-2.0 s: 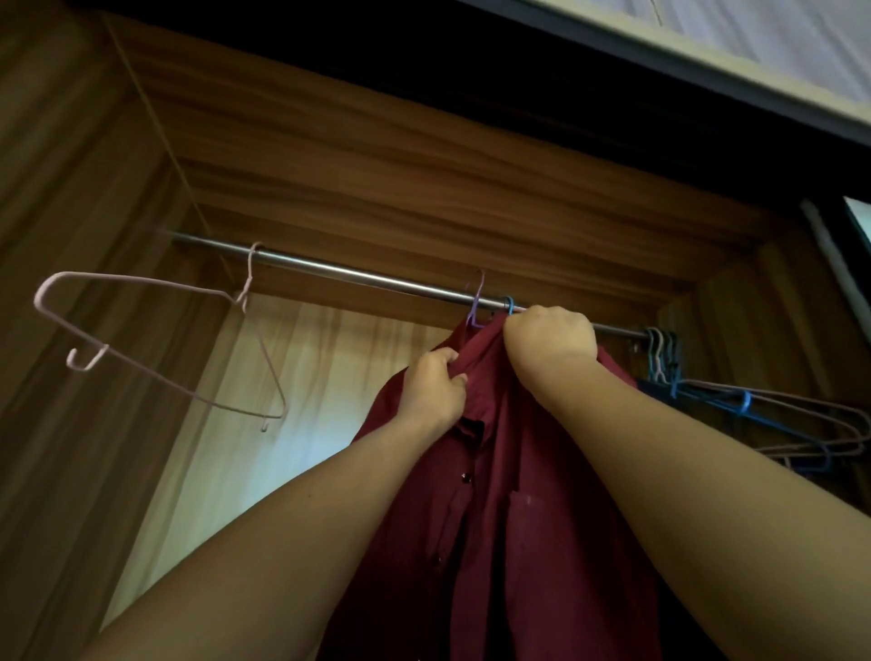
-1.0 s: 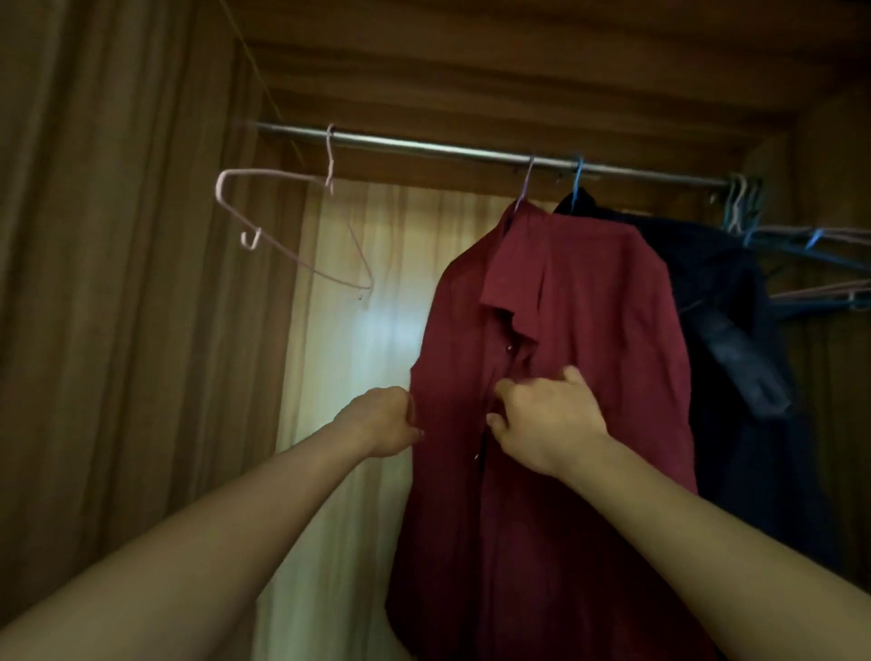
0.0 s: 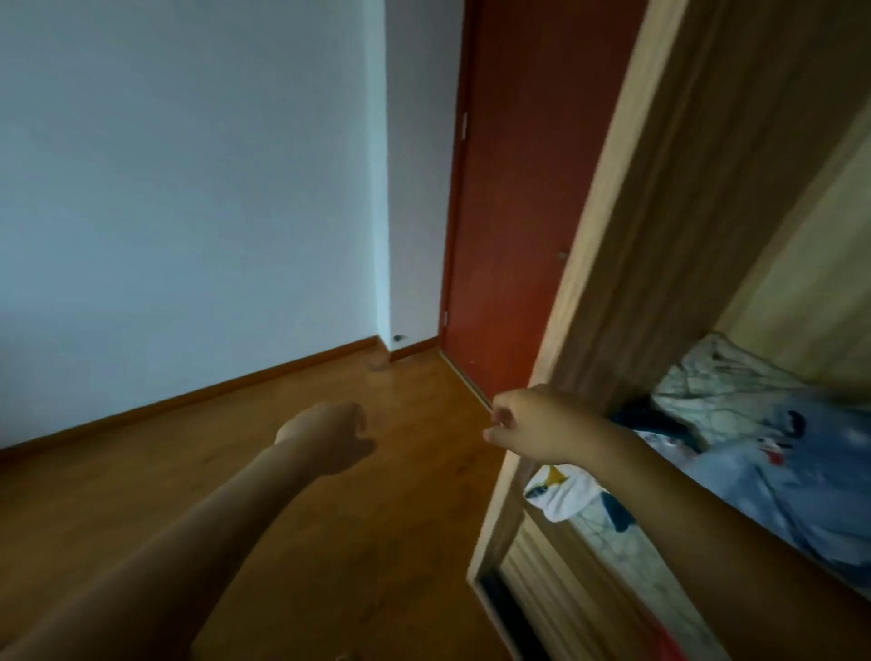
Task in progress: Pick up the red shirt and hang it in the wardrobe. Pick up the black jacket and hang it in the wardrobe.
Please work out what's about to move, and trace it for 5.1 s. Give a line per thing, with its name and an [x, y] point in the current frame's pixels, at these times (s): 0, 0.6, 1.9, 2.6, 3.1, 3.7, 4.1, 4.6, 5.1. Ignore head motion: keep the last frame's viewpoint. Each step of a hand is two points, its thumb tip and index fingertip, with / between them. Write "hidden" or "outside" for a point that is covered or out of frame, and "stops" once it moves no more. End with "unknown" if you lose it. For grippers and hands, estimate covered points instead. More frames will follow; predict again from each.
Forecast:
left hand: [379, 441]/[368, 428] [34, 443]/[15, 439] outside outside outside outside outside outside outside
right hand: [479, 430]/[493, 425] [128, 389]/[149, 382] outside outside outside outside outside outside outside

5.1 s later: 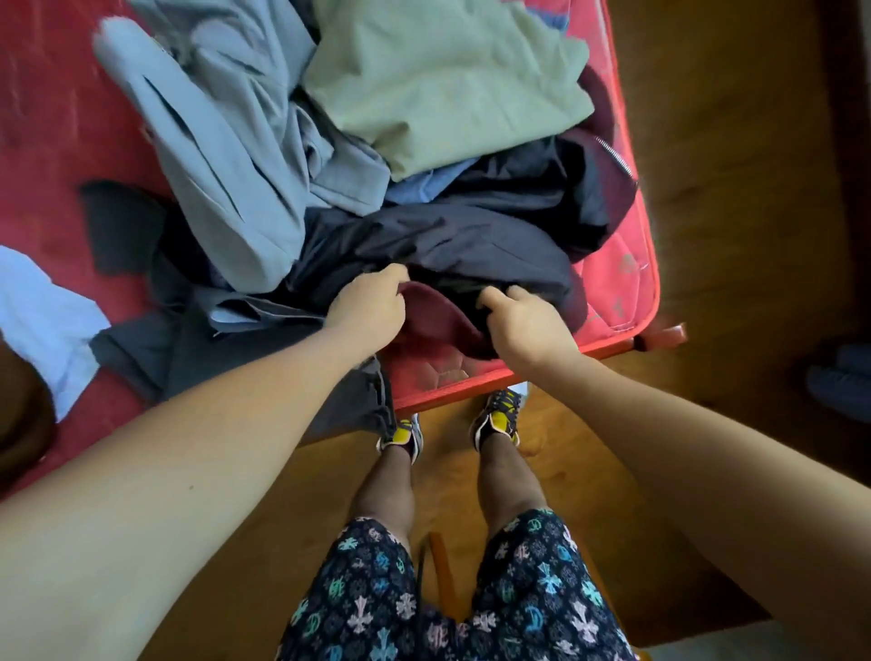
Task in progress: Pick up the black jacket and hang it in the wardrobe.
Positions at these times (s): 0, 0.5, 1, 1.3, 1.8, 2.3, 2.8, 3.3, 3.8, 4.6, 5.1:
black and maroon jacket with printed lining: [456, 252] [235, 292] hidden hidden hidden hidden hidden hidden hidden hidden hidden

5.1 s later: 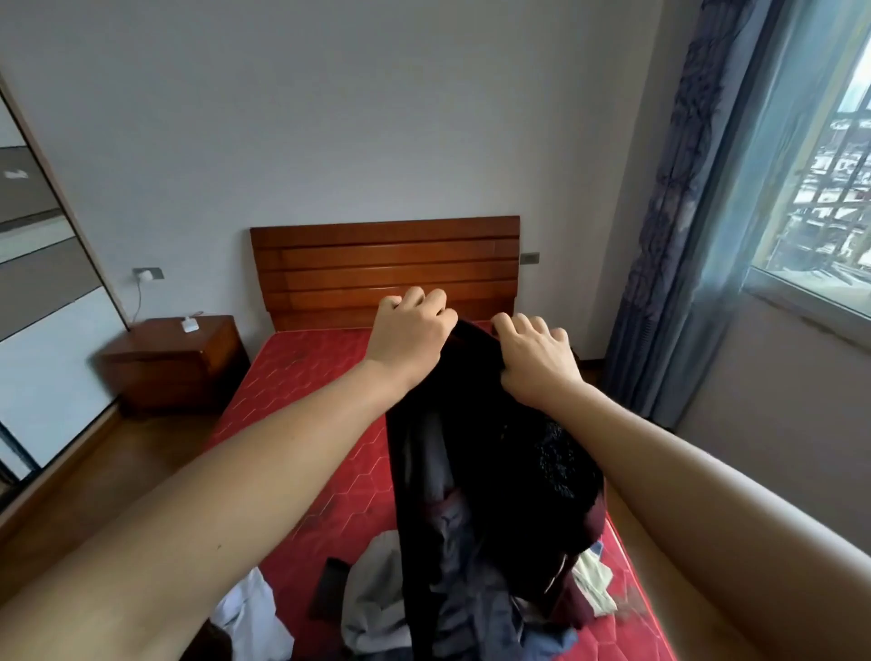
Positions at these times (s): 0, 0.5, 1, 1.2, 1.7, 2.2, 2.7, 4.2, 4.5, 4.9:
black and maroon jacket with printed lining: [490, 484] [449, 467] [389, 503] [303, 562] outside outside outside outside outside outside
left hand: [411, 340]/[430, 336] [327, 313]/[354, 302] [95, 445]/[127, 409] outside unknown
right hand: [508, 366]/[499, 331] [532, 372]/[533, 339] [425, 324]/[415, 311] [315, 329]/[320, 318] outside outside outside outside outside outside

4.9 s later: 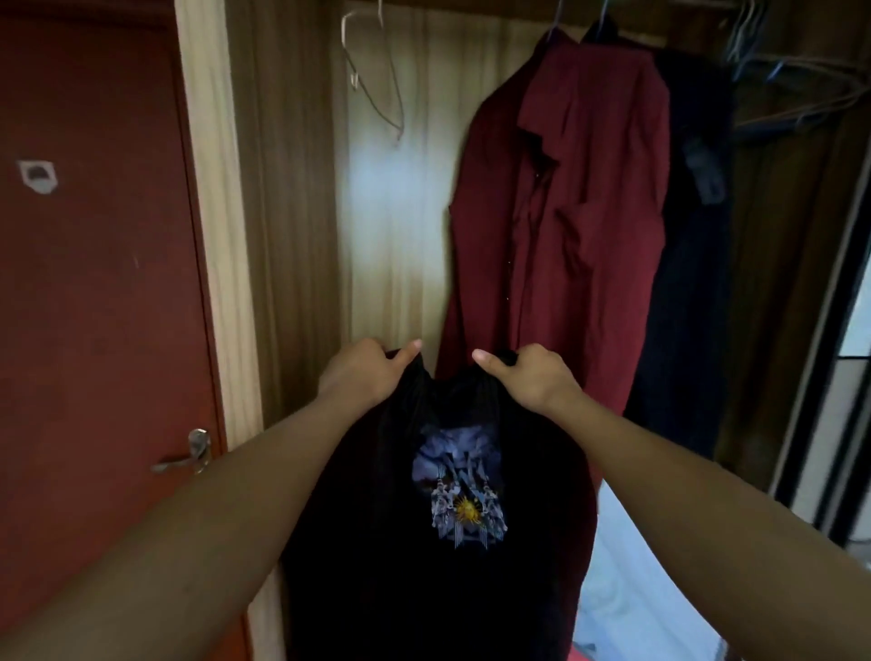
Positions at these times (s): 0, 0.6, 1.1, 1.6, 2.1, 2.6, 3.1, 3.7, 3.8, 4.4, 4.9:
black and maroon jacket with printed lining: [449, 532] [463, 379] [462, 326] [438, 451] [466, 368] stops
pink wire hanger: [374, 65] [374, 65] [374, 65] [374, 65] [374, 65] [374, 65] [378, 34] [395, 20] [405, 32] [438, 246] [429, 328]
left hand: [421, 340]/[386, 376] [425, 266]/[401, 289] [390, 239]/[372, 260] [367, 423]/[366, 409] [391, 293]/[376, 289] [411, 46]/[383, 56] outside outside [415, 8]/outside [451, 256]/[452, 224] [460, 283]/[451, 286]
right hand: [473, 352]/[513, 384] [459, 268]/[483, 295] [443, 225]/[460, 250] [446, 385]/[457, 384] [428, 286]/[431, 294] [472, 117]/[461, 144] [480, 124]/[466, 152] [471, 101]/[460, 119] [474, 98]/[457, 117] [449, 201]/[448, 206] [456, 293]/[463, 290]

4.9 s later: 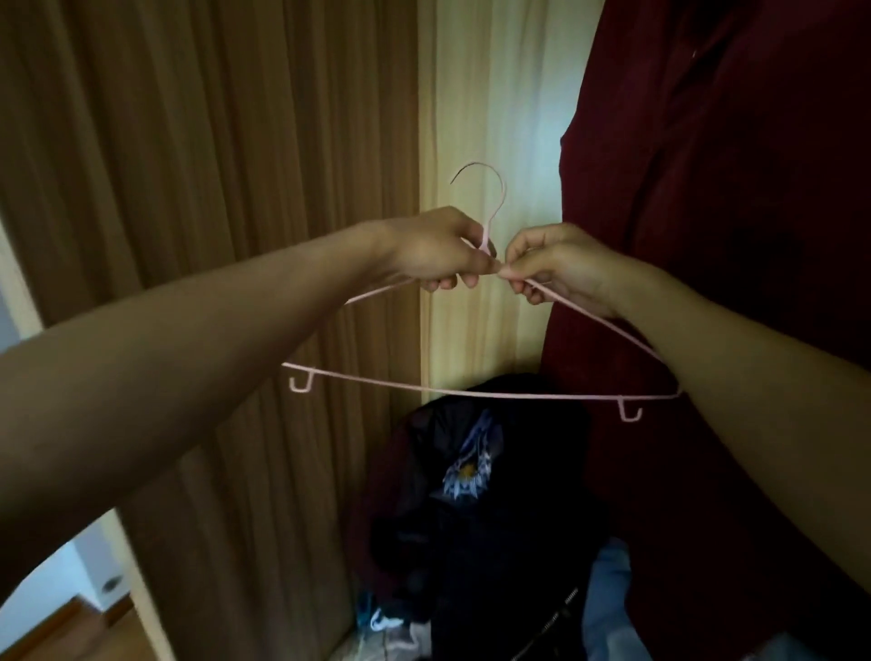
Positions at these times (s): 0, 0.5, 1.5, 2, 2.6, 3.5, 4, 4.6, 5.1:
black and maroon jacket with printed lining: [476, 511] [484, 518] [482, 494] [480, 502] [492, 476] [487, 452] [446, 427] [423, 329] [430, 194]
pink wire hanger: [483, 327] [396, 415] [458, 408] [463, 383] [507, 347] [510, 327] [473, 241] [431, 151] [449, 1]
left hand: [500, 264]/[493, 268] [434, 354]/[429, 370] [477, 366]/[479, 360] [471, 414]/[479, 381] [412, 416]/[414, 396] [411, 264]/[396, 255] [442, 192]/[416, 205] [318, 138]/[294, 109] [368, 5]/outside
right hand: [500, 280]/[507, 277] [537, 418]/[564, 386] [488, 395]/[499, 348] [514, 366]/[517, 340] [575, 338]/[584, 320] [597, 291]/[620, 265] [524, 224]/[553, 198] [605, 128]/[609, 132] [493, 73]/[510, 51]

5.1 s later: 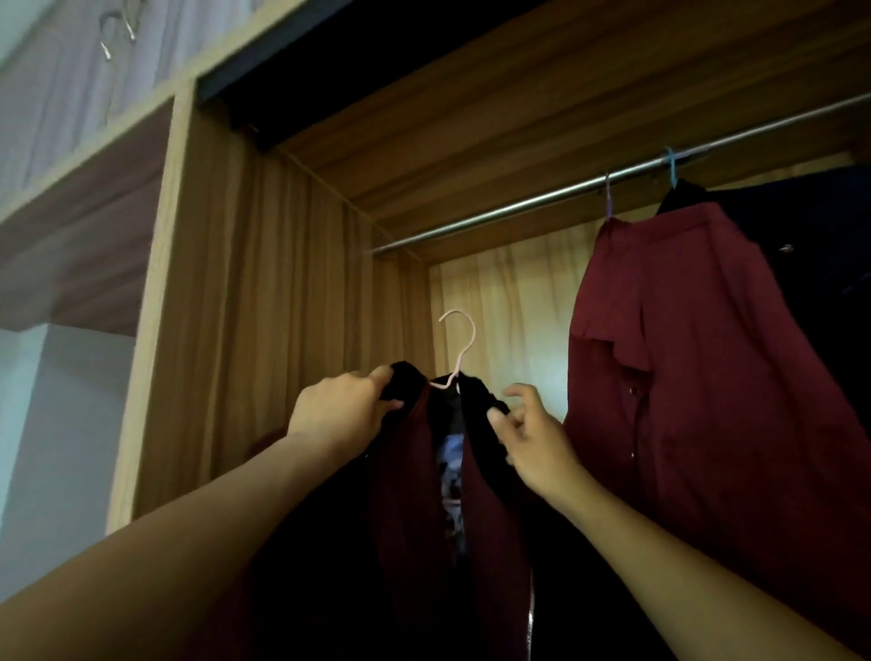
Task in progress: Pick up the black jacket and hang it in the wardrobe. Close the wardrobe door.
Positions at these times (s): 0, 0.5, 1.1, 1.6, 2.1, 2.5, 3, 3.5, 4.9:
black and maroon jacket with printed lining: [449, 538] [446, 432] [433, 388] [406, 400] [406, 419] [407, 427] [402, 446] [396, 462] [366, 614]
pink wire hanger: [453, 388] [472, 324] [470, 285] [438, 290] stops
left hand: [401, 392]/[388, 374] [418, 319]/[406, 302] [429, 274]/[409, 263] [396, 284]/[377, 269] [392, 333]/[416, 300] [406, 338]/[424, 309] [369, 331]/[375, 285] [372, 358]/[375, 305] unknown
right hand: [489, 414]/[499, 396] [497, 343]/[507, 354] [495, 296]/[496, 303] [466, 303]/[467, 313] [474, 342]/[469, 328] [458, 339]/[457, 318] [485, 360]/[497, 345] [476, 390]/[488, 361] unknown

